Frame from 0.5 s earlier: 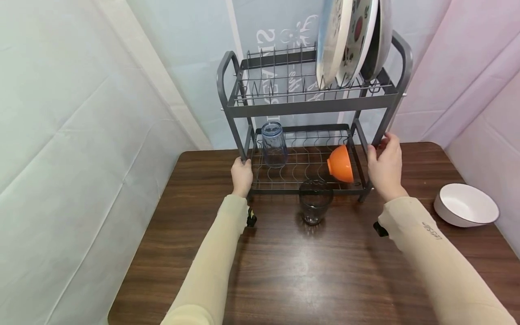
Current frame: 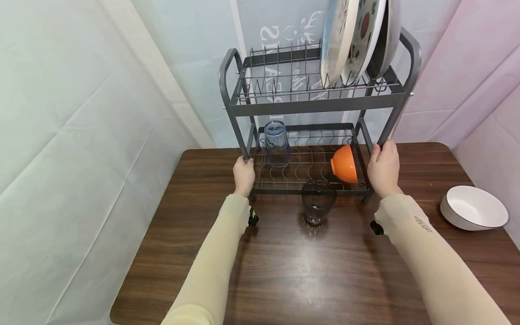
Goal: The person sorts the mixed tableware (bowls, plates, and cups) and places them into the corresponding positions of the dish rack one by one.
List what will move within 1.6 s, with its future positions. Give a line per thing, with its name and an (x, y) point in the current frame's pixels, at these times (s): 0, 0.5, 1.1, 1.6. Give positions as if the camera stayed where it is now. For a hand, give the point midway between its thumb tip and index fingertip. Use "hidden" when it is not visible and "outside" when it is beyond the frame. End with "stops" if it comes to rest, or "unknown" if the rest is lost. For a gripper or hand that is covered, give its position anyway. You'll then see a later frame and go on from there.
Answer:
left hand: (254, 157) (253, 157) (253, 160) (260, 181)

